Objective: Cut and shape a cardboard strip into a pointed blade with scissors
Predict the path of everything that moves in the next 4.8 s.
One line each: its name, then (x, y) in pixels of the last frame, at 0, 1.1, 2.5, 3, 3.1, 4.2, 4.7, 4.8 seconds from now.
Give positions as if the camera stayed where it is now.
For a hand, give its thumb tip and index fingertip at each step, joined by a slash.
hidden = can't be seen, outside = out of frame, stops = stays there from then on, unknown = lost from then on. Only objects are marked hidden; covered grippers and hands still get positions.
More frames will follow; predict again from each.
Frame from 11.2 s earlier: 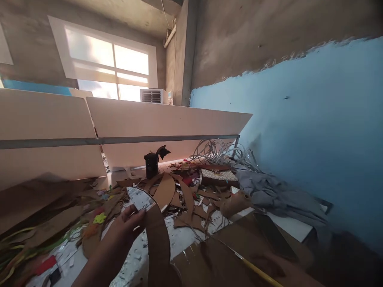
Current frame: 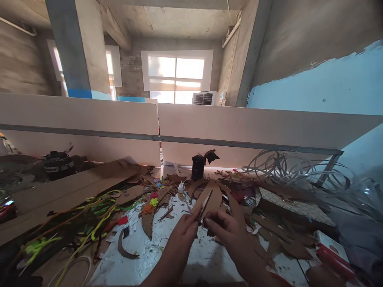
right hand: (206, 218)/(204, 223) (202, 227)/(201, 232) (202, 226)/(202, 234) (202, 227)/(203, 234) (202, 227)/(203, 234) (206, 224)/(207, 231) stops

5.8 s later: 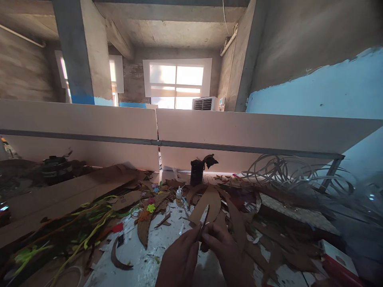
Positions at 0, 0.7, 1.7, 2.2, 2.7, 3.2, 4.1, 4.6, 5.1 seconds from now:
curved cardboard strip with white label: (200, 230) (199, 231) (199, 231) (199, 230) (200, 231) (200, 230) (200, 230) (193, 228) (180, 229)
left hand: (196, 243)/(202, 225) (196, 242)/(203, 225) (196, 243)/(203, 224) (196, 243)/(203, 225) (196, 244)/(203, 225) (196, 243)/(203, 225) (196, 244)/(203, 225) (192, 227)/(197, 221) (177, 215)/(185, 221)
right hand: (202, 232)/(204, 239) (201, 233)/(203, 239) (201, 234)/(204, 240) (202, 233)/(205, 240) (201, 233)/(204, 240) (201, 235)/(204, 240) (202, 235)/(203, 239) (202, 233)/(205, 238) (212, 229)/(214, 231)

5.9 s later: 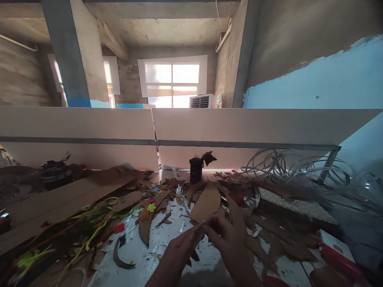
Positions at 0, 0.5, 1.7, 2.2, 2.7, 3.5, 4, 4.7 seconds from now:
curved cardboard strip with white label: (195, 233) (196, 233) (189, 232) (189, 232) (189, 231) (189, 232) (189, 232) (186, 227)
right hand: (203, 225)/(204, 228) (202, 228)/(203, 230) (198, 229)/(200, 233) (198, 229)/(200, 232) (198, 232)/(199, 232) (198, 230)/(200, 234) stops

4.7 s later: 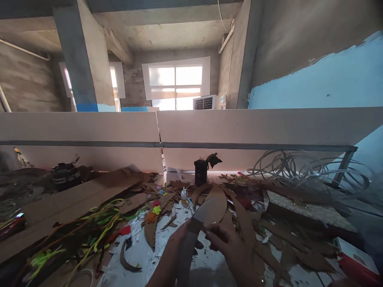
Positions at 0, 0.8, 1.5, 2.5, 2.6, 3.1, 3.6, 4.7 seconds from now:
curved cardboard strip with white label: (192, 230) (203, 229) (203, 229) (203, 231) (203, 231) (203, 231) (207, 229) (207, 229)
left hand: (189, 221)/(199, 228) (199, 240)/(204, 225) (198, 240)/(205, 224) (197, 244)/(204, 226) (196, 243)/(204, 226) (202, 234)/(209, 227) (213, 228)/(214, 229) (214, 230)/(214, 230)
right hand: (206, 233)/(206, 236) (207, 230)/(205, 235) (206, 232)/(204, 235) (207, 233)/(204, 237) (207, 233)/(204, 237) (209, 229)/(208, 235) (213, 226)/(212, 233) (211, 226)/(213, 233)

